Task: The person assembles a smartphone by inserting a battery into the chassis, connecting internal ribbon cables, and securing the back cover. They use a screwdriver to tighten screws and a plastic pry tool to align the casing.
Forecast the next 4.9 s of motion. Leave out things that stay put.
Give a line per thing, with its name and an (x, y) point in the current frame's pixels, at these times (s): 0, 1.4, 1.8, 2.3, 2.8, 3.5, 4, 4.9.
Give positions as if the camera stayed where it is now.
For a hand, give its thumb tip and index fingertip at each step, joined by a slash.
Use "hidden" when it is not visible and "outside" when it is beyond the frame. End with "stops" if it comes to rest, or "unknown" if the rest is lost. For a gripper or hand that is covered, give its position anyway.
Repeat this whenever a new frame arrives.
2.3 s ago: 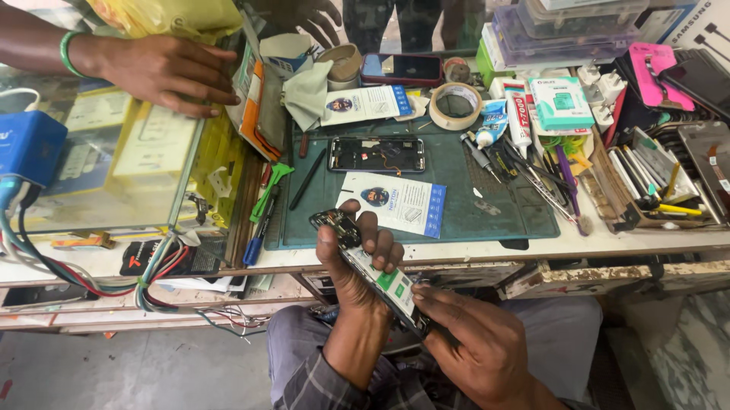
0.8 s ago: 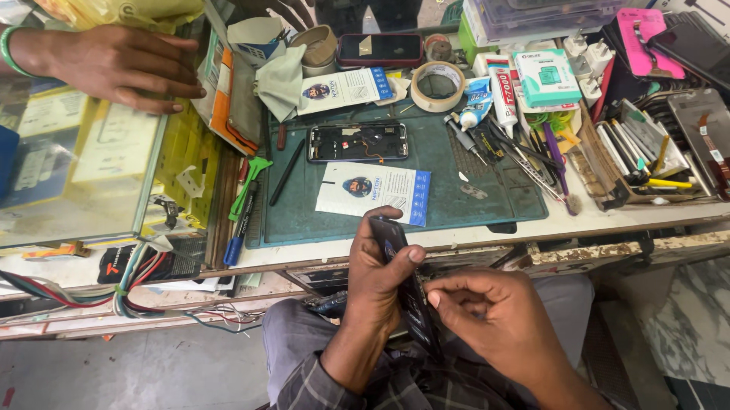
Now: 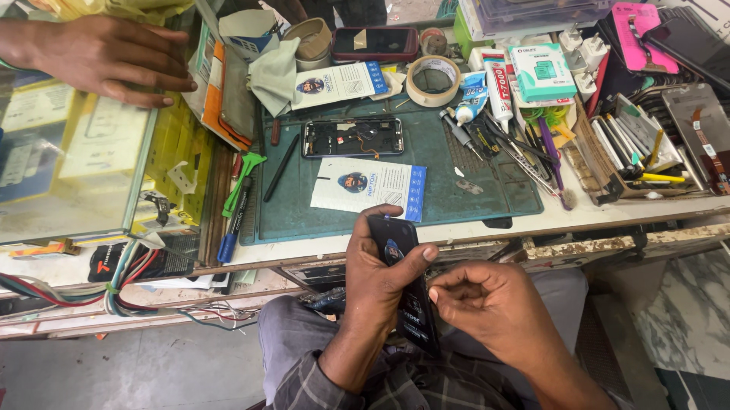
open smartphone with screen and battery: (405, 282) (409, 281) (408, 281) (409, 281) (402, 294) (407, 312) (406, 313) (414, 314)
left hand: (435, 248)/(401, 210) (436, 244)/(406, 211) (438, 246)/(406, 212) (441, 249)/(409, 214) (423, 254)/(401, 230) (417, 268)/(404, 249) (418, 267)/(403, 245) (435, 269)/(414, 247)
right hand: (436, 300)/(434, 292) (437, 299)/(435, 289) (435, 298)/(434, 292) (435, 302)/(439, 297) (490, 234)/(484, 227) (519, 149)/(520, 148) (643, 65)/(645, 51) (495, 305)/(482, 292)

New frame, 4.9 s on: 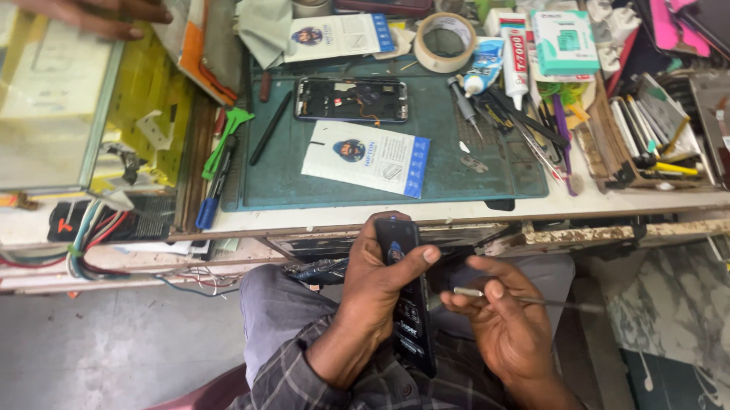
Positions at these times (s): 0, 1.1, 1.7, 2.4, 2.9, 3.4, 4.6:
right hand: (491, 289)/(479, 275) (441, 308)/(439, 297) stops

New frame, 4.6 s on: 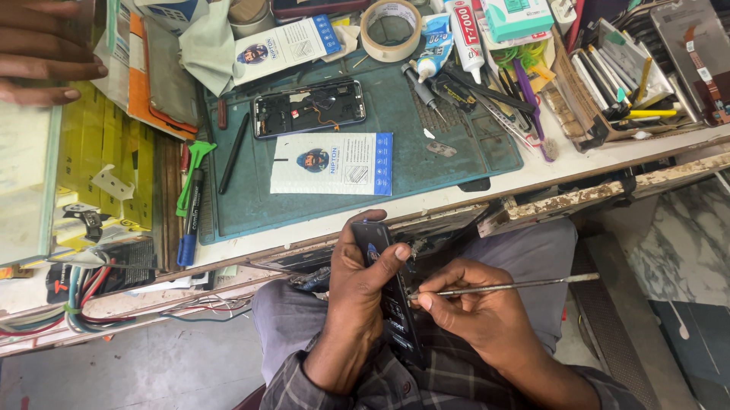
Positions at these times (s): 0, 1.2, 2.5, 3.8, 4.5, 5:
open smartphone with screen and battery: (389, 293) (390, 292) (391, 292) (392, 294) (385, 289) (374, 297)
thin metal pry tool: (506, 286) (509, 286) (509, 285) (510, 286) (530, 170) hidden
left hand: (407, 249)/(385, 217) (409, 249)/(385, 218) (411, 248)/(387, 216) (412, 249)/(388, 217) (386, 244)/(375, 202) (350, 246)/(358, 198)
right hand: (428, 306)/(429, 293) (426, 306)/(426, 296) (429, 306)/(429, 293) (430, 307)/(429, 295) (518, 186)/(537, 216) (556, 125)/(596, 121)

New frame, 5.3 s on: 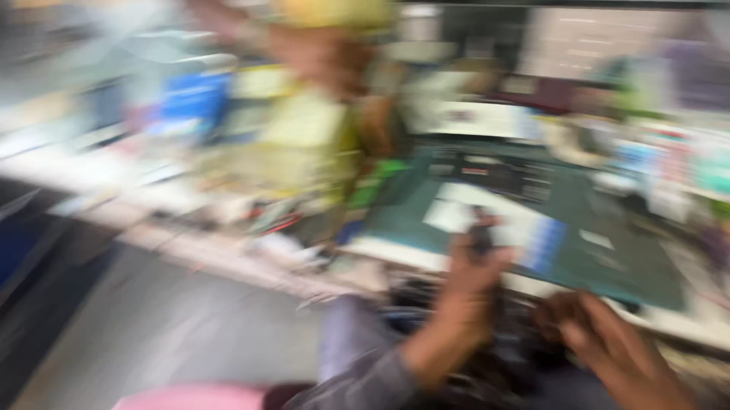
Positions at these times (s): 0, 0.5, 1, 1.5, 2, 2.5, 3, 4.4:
open smartphone with screen and battery: (488, 273) (483, 272) (519, 275) (643, 235) (607, 196) (495, 223) (480, 233) (474, 234)
black phone mid-frame: (490, 174) (490, 174) (490, 174) (490, 174) (490, 174) (490, 174) (490, 174) (462, 173)
white and blue printed card: (500, 225) (500, 225) (500, 225) (500, 225) (468, 227) (469, 238) (473, 256) (473, 256)
left hand: (512, 252)/(490, 219) (444, 201)/(479, 200) (457, 211)/(498, 205) (494, 261)/(490, 240) (473, 268)/(444, 218) (439, 259)/(421, 227) (434, 259)/(417, 223) (414, 222)/(399, 232)
right hand: (560, 314)/(553, 307) (525, 315)/(475, 298) (569, 317)/(494, 289) (631, 318)/(591, 241) (611, 266)/(589, 215) (508, 261)/(514, 216) (496, 268)/(506, 215) (501, 211)/(494, 154)

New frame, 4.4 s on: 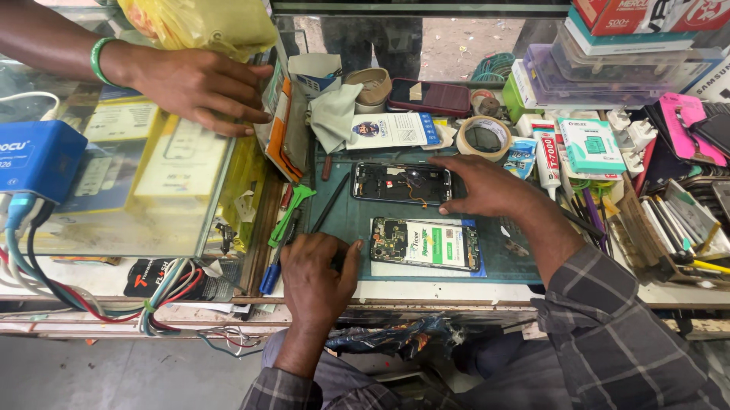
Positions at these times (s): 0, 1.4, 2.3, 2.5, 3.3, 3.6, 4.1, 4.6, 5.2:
black phone mid-frame: (400, 183) (401, 179) (395, 205) (401, 220) (397, 226) (396, 226) (399, 225) (405, 224) (413, 192)
small orange ribbon cable: (409, 188) (409, 188) hidden hidden hidden (408, 222) (417, 198) (469, 196) (478, 207)
left hand: (357, 245)/(343, 258) (359, 245)/(347, 254) (356, 241)/(342, 219) (356, 245)/(338, 217) (363, 252)/(348, 223) (360, 251)/(351, 229) (357, 249)/(351, 235) (358, 249)/(352, 236) (371, 217)/(365, 210)
right hand: (443, 215)/(429, 158) (441, 204)/(437, 164) (437, 235)/(440, 198) (440, 252)/(445, 215) (433, 237)/(430, 219) (417, 232)/(408, 222) (420, 200)/(424, 197) (477, 193)/(471, 195) (484, 203)/(481, 199)

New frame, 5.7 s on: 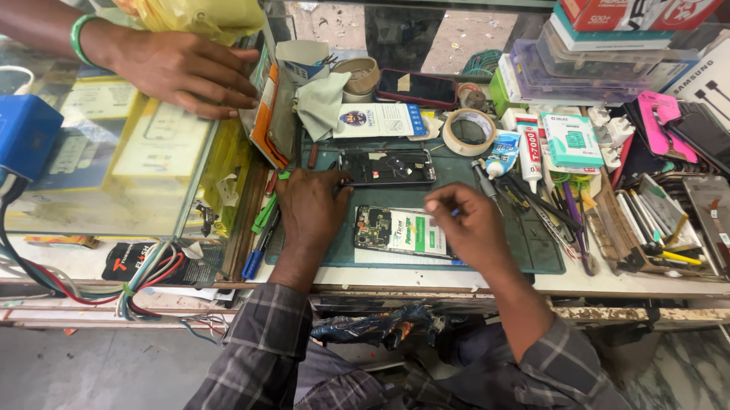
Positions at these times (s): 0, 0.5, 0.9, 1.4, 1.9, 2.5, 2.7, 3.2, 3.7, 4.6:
small orange ribbon cable: (429, 208) (391, 238) (391, 236) (384, 236) (389, 228) (380, 223) stops
left hand: (349, 189)/(346, 175) (374, 250)/(367, 236) (382, 258)/(367, 239) (376, 250)/(364, 229) (378, 252)/(370, 243) (373, 254)/(375, 236) (371, 254)/(375, 235) (367, 250)/(370, 235) (360, 249)/(365, 235) (356, 251)/(363, 235)
right hand: (430, 205)/(429, 203) (396, 238)/(395, 231) (398, 237)/(397, 231) (389, 236)/(389, 229) (396, 230)/(391, 220) (382, 217)/(388, 211) (382, 215)/(385, 208) (385, 218)/(386, 211) (383, 218)/(385, 210) (384, 221)/(392, 213)

